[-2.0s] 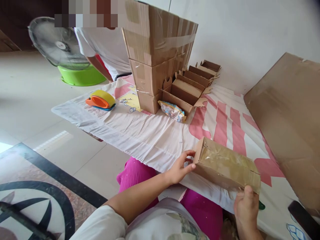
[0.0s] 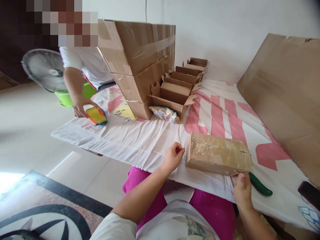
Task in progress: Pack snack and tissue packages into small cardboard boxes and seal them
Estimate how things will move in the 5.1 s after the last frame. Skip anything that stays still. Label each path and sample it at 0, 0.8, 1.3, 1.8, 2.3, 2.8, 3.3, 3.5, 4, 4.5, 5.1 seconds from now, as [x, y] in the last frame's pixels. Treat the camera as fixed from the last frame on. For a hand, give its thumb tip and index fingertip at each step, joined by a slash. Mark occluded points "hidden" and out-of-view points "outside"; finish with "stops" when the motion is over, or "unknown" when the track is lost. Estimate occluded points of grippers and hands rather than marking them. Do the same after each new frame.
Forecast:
small taped cardboard box: [219, 155] [220, 154] [220, 154] [220, 154] [213, 157] [213, 156] [207, 160] [208, 160] [208, 159] [211, 158] [213, 157]
green utility knife: [260, 185] [260, 185] [260, 185] [260, 185] [249, 174] [263, 149] [206, 142] [206, 144] [210, 148] [226, 153] [251, 166]
left hand: [183, 150]/[182, 151] [199, 187]/[204, 191] [200, 187]/[204, 191] [189, 171]/[189, 167] [198, 166]/[205, 159] stops
right hand: [242, 174]/[236, 172] [271, 187]/[266, 185] [317, 215]/[317, 214] [271, 181]/[270, 173] [245, 174]/[245, 168] [261, 156]/[261, 144] [211, 150]/[196, 140] [211, 150]/[197, 141] [221, 154]/[202, 143] [236, 159]/[215, 150] [286, 174]/[250, 157]

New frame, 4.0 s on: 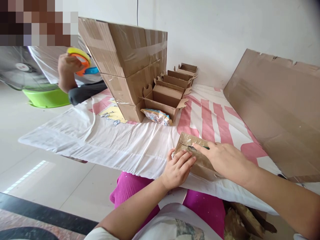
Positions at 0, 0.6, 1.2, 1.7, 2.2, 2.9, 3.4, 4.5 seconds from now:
green utility knife: [201, 148] [215, 152] [236, 162] [242, 139] hidden hidden [239, 181] hidden
left hand: [189, 164]/[195, 158] [189, 164]/[196, 159] [189, 164]/[195, 158] [188, 165]/[195, 159] [187, 166]/[195, 161] [181, 167]/[180, 156] [181, 165]/[182, 164] [181, 167]/[186, 158]
right hand: [210, 153]/[194, 144] [224, 157]/[206, 150] [263, 167]/[235, 155] [250, 146]/[240, 134] [227, 170]/[222, 165] [212, 171]/[213, 155] [208, 190]/[204, 185] [229, 169]/[226, 159]

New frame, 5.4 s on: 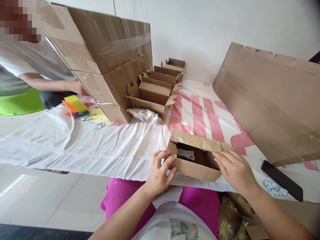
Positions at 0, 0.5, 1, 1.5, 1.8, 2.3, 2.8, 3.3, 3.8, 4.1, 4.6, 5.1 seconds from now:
small taped cardboard box: [195, 157] [193, 152] [194, 152] [196, 150] [194, 150] [193, 150] [194, 152] [192, 155] [193, 156] [195, 160] [159, 143] [133, 131]
green and white tissue pack: [186, 155] [186, 155] [186, 155] [186, 155] [186, 155] [186, 155] [186, 155] [186, 155] [177, 154] [177, 160] [219, 150] [188, 171]
left hand: [172, 166]/[175, 157] [172, 163]/[174, 154] [184, 154]/[178, 144] [183, 157]/[187, 152] [179, 150]/[174, 140] [168, 140]/[173, 142] [166, 145]/[165, 135] [175, 167]/[175, 144] [176, 169]/[176, 147] [175, 173]/[175, 147] unknown
right hand: [217, 159]/[212, 153] [202, 168]/[205, 138] [201, 168]/[204, 141] [201, 168]/[203, 144] [201, 168]/[203, 145] [201, 168]/[203, 145] [202, 166]/[202, 145] [200, 152]/[195, 145] [183, 155]/[181, 153] [187, 162]/[182, 157] [219, 158]/[218, 140] [192, 176]/[189, 163]

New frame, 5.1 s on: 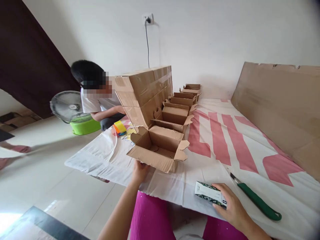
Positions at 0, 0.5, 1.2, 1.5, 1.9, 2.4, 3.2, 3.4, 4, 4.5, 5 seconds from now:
small taped cardboard box: [158, 148] [166, 143] [169, 141] [169, 141] [169, 141] [169, 141] [169, 141] [169, 141] [169, 141] [169, 141] [172, 136]
green and white tissue pack: [210, 194] [211, 195] [211, 194] [216, 183] [227, 138] [213, 178] [168, 165] [166, 163] [171, 160] [172, 162] [174, 156]
left hand: [152, 162]/[145, 158] [159, 160]/[152, 156] [198, 204]/[201, 181] [203, 188]/[202, 169] [224, 138]/[216, 130] [207, 185]/[201, 167] [162, 171]/[160, 158] [158, 167]/[156, 156] [166, 165]/[162, 156] [169, 165]/[167, 158] [171, 161]/[168, 152]
right hand: [215, 202]/[211, 185] [215, 201]/[212, 186] [221, 205]/[217, 181] [228, 194]/[227, 179] [234, 141]/[233, 135] [221, 187]/[220, 172] [188, 178]/[185, 168] [187, 178]/[185, 169] [188, 176]/[185, 168] [189, 176]/[185, 169] [188, 177]/[185, 171]

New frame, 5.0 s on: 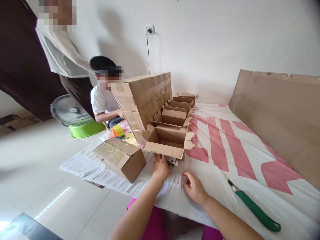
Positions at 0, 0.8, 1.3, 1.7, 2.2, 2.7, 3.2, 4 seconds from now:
small taped cardboard box: [169, 141] [169, 131] stops
green utility knife: [254, 208] [254, 208] [254, 208] [254, 208] [254, 208] [254, 208] [254, 208] [253, 168]
green and white tissue pack: [171, 161] [172, 148] [169, 145] stops
small cardboard box with red snack: [120, 159] [120, 159] [120, 159] [120, 159] [133, 162] [218, 182] [219, 182] [212, 182]
left hand: [168, 166]/[165, 157] [171, 152]/[168, 143] [171, 150]/[166, 143] [164, 159]/[163, 149] [104, 149]/[116, 154] [181, 190]/[185, 181] [185, 197]/[185, 188] [196, 195]/[200, 187]
right hand: [185, 183]/[182, 177] [185, 184]/[182, 178] [184, 183]/[182, 180] [183, 183]/[181, 183] [184, 178]/[183, 172] [240, 182]/[236, 183] [247, 188]/[244, 183] [253, 172]/[248, 161]

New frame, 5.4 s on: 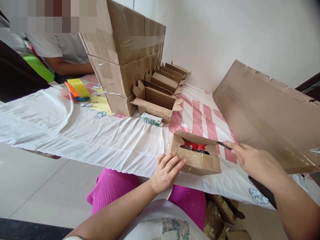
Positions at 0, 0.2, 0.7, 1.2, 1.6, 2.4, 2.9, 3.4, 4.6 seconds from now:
green utility knife: [227, 146] [228, 145] hidden hidden hidden [221, 173] stops
small cardboard box with red snack: [195, 154] [195, 155] [196, 155] [197, 155] [197, 155] [190, 154] [190, 154] [190, 154] [189, 160]
left hand: [177, 166]/[185, 161] [178, 165]/[185, 160] [166, 148]/[165, 142] [169, 147]/[168, 139] [170, 145]/[166, 144] [180, 188]/[179, 189] [177, 182]/[173, 183] [176, 183]/[173, 181] [167, 165]/[175, 165]
right hand: [235, 151]/[228, 142] [234, 150]/[228, 142] [208, 166]/[207, 161] [208, 167]/[207, 162] [208, 167]/[207, 161] [190, 190]/[190, 189] [256, 181]/[255, 187] [262, 194]/[264, 195] [250, 171]/[249, 174]

